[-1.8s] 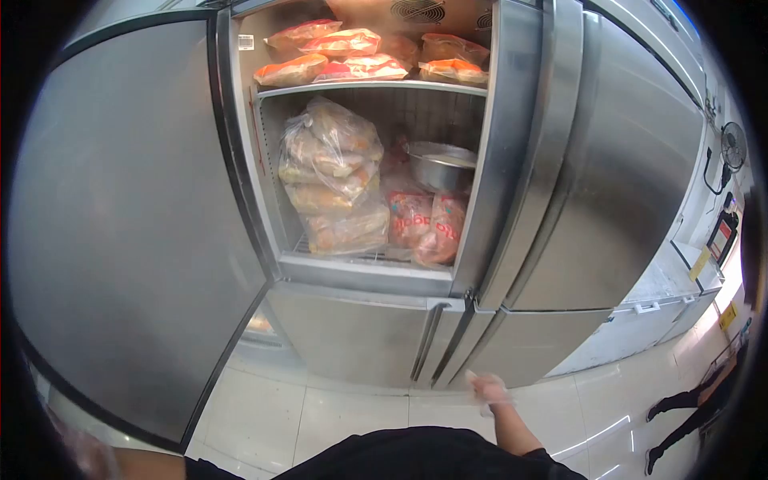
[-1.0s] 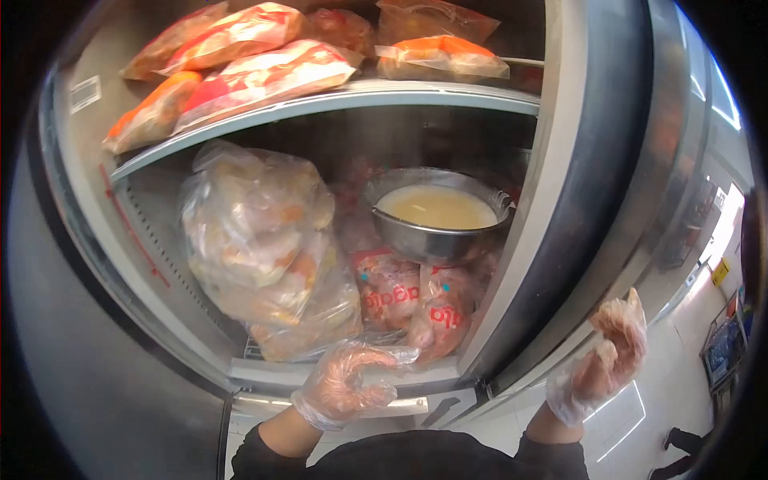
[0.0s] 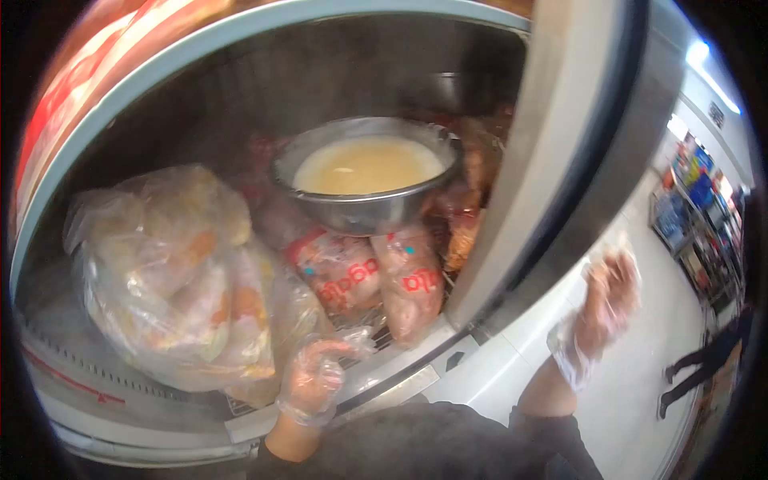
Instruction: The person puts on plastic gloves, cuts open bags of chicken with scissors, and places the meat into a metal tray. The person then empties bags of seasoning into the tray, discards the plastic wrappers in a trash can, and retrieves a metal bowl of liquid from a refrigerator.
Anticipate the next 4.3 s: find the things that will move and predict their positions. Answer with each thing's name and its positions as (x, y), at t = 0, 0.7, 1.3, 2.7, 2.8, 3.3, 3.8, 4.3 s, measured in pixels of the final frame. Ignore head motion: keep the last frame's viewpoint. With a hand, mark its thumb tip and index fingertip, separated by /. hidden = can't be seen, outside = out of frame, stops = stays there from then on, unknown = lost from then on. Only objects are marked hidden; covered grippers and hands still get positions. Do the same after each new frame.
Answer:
metal bowl of orange liquid: (456, 91) (456, 91) (456, 91) (478, 103) (483, 104) (521, 116) (616, 208) (597, 399)
stainless steel refrigerator door: (648, 138) (641, 171) (700, 248) (683, 187) (685, 186) (696, 189) (708, 204) hidden
left hand: (339, 379)/(347, 347) (364, 401)/(372, 363) (638, 270)/(631, 264) (472, 113)/(464, 115) (476, 116)/(468, 118) (521, 120)/(510, 116) (630, 217)/(627, 209) (596, 442)/(593, 436)
right hand: (596, 274)/(621, 255) (570, 252)/(598, 234) (685, 354)/(694, 346) (490, 142)/(481, 130) (492, 143)/(484, 130) (523, 148)/(514, 134) (680, 306)/(685, 293) (689, 356)/(705, 332)

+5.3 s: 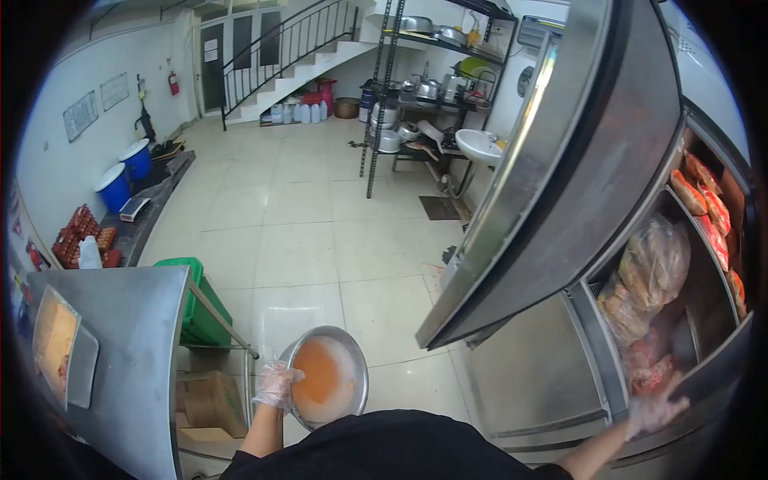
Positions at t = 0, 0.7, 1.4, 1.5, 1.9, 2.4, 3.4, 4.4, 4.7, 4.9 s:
metal bowl of orange liquid: (324, 378) (305, 371) (411, 352) (452, 358) (536, 379) (525, 401) hidden (432, 355) (439, 358) (432, 370)
stainless steel refrigerator door: (576, 186) (602, 232) (651, 306) (651, 306) (651, 306) (651, 306) hidden hidden hidden hidden
stainless steel refrigerator door: (708, 390) (708, 381) (707, 374) stops
left hand: (295, 372)/(293, 372) (264, 372)/(263, 371) (363, 336)/(367, 336) (406, 342)/(406, 342) (501, 366)/(500, 366) (505, 386)/(499, 386) unknown
right hand: (672, 375)/(693, 381) (454, 296)/(506, 278) (528, 438)/(567, 404) (562, 447)/(599, 419) (616, 454)/(647, 426) (646, 421)/(642, 404) unknown

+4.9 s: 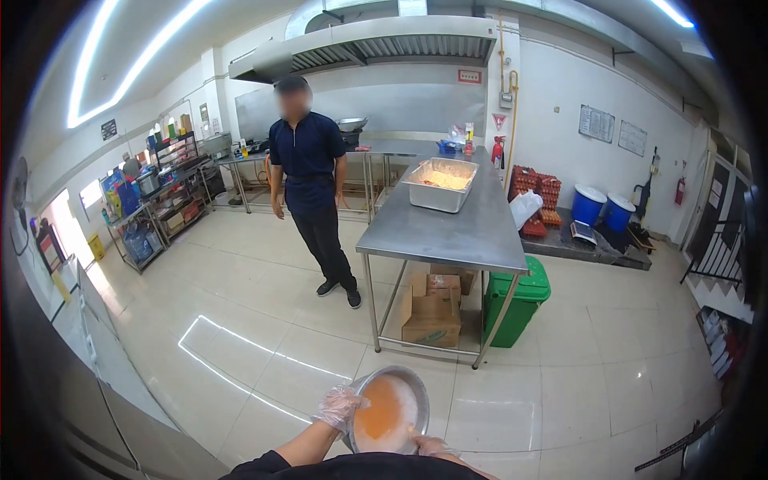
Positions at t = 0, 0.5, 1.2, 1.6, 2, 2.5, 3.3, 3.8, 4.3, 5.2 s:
metal bowl of orange liquid: (388, 410) (352, 405) (291, 390) (307, 392) (352, 415) (430, 408) (469, 268) (489, 237) stops
left hand: (365, 404)/(361, 406) (311, 395)/(313, 397) (246, 378)/(246, 383) (264, 383)/(262, 385) (311, 404)/(310, 404) (390, 399)/(386, 402) (438, 262)/(431, 274) (466, 239)/(465, 246) (459, 315)/(455, 327) outside
right hand: (410, 443)/(416, 443) (392, 432)/(400, 436) (339, 416)/(347, 422) (355, 413)/(362, 419) (387, 419)/(392, 426) (472, 425)/(477, 431) (505, 266)/(510, 276) (511, 223)/(517, 234) (522, 222)/(521, 227) (520, 371)/(520, 365)

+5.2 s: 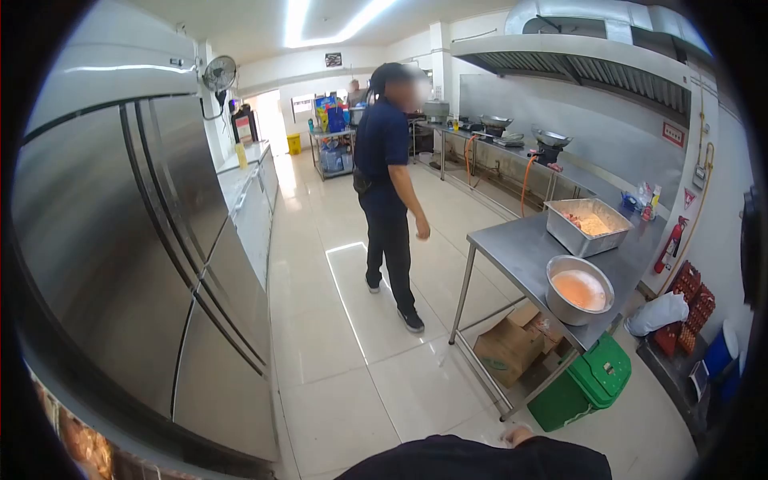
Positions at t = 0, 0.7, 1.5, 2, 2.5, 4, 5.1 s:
left hand: outside/(322, 478) (339, 455)/(346, 452) (364, 392)/(379, 394) (328, 347)/(324, 349) (328, 289)/(324, 295) (403, 193)/(399, 197) (409, 177)/(406, 181)
right hand: (498, 437)/(507, 435) (391, 434)/(392, 417) (385, 396)/(387, 394) (415, 292)/(420, 296) (414, 260)/(420, 263) (479, 209)/(482, 212) (445, 156)/(444, 157)

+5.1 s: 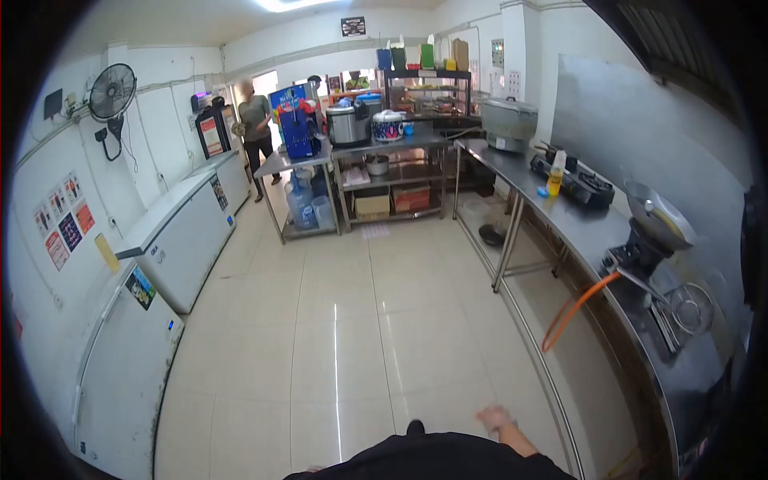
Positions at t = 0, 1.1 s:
left hand: (330, 467)/(326, 462) (373, 359)/(363, 360)
right hand: (485, 420)/(484, 415) (519, 286)/(526, 294)

